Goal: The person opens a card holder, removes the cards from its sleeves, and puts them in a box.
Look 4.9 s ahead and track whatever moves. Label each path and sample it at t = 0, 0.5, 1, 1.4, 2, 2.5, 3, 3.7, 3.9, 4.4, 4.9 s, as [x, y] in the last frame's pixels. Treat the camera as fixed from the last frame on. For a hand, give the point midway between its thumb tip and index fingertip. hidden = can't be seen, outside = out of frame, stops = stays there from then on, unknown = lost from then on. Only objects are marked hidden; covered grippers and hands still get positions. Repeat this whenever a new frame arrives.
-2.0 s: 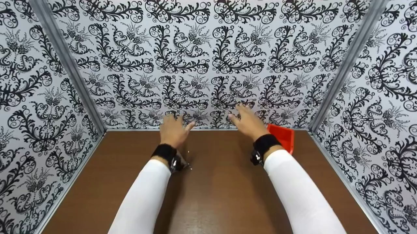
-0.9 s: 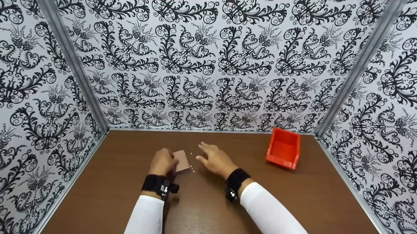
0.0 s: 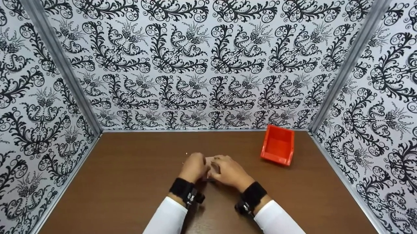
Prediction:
pinkish-tan card holder: [210, 166] [216, 173] [218, 175] [217, 176] [216, 175] [214, 176] [212, 175] [212, 175] [214, 177] [224, 177] [227, 177]
left hand: [207, 170] [213, 176] [214, 178] [212, 176] [211, 174] [202, 171] [204, 176] [206, 175] [205, 174] [209, 179] [212, 181]
right hand: [212, 170] [221, 182] [220, 186] [221, 187] [223, 187] [220, 186] [213, 184] [213, 179] [217, 170] [236, 166] [241, 175]

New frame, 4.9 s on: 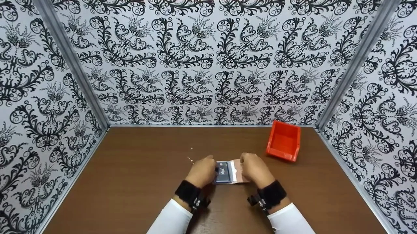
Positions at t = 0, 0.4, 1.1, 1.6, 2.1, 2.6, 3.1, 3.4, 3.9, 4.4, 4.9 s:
black VIP card: [223, 172] [223, 172] [223, 172] [223, 172] [225, 171] [226, 171] [226, 171] [226, 170] [228, 170] [238, 166] [256, 149]
right hand: [246, 171] [242, 173] [241, 172] [234, 169] [231, 168] [233, 170] [231, 169] [231, 170] [232, 170] [242, 165] [262, 147]

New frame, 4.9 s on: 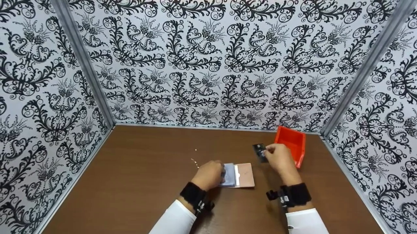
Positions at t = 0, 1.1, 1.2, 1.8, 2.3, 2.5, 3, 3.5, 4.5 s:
black VIP card: [261, 153] [283, 150] [282, 152] [280, 154] [280, 153] [279, 152] [281, 154] stops
right hand: [266, 152] [290, 154] [289, 155] [287, 160] [285, 160] [284, 156] [279, 148] [244, 168] [244, 172]

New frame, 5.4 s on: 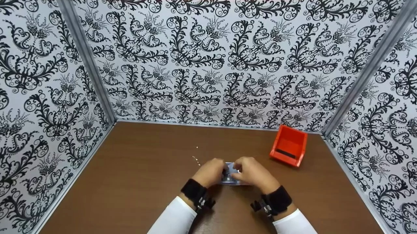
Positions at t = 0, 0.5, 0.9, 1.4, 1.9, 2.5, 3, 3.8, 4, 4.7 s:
right hand: [235, 174] [236, 178] [236, 179] [237, 175] [239, 168] [245, 169] [249, 174] [240, 167] stops

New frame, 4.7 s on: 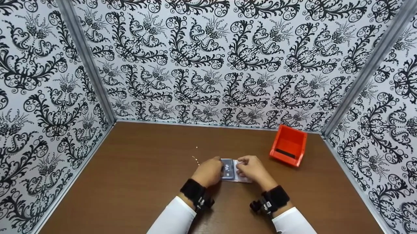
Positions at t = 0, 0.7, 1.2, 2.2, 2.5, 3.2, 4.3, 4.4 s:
black VIP card: [227, 169] [231, 168] [231, 168] [232, 168] [237, 167] [249, 155] [281, 150] [281, 151]
right hand: [239, 166] [238, 167] [238, 169] [236, 168] [239, 167] [254, 156] [289, 156] [289, 157]

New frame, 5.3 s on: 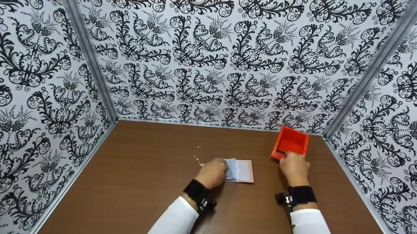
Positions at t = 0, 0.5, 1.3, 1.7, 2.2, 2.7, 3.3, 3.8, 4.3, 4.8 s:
right hand: [286, 161] [285, 155] [250, 161] [243, 173] [244, 173] [244, 174] [243, 172] [236, 171] [239, 173] [244, 167]

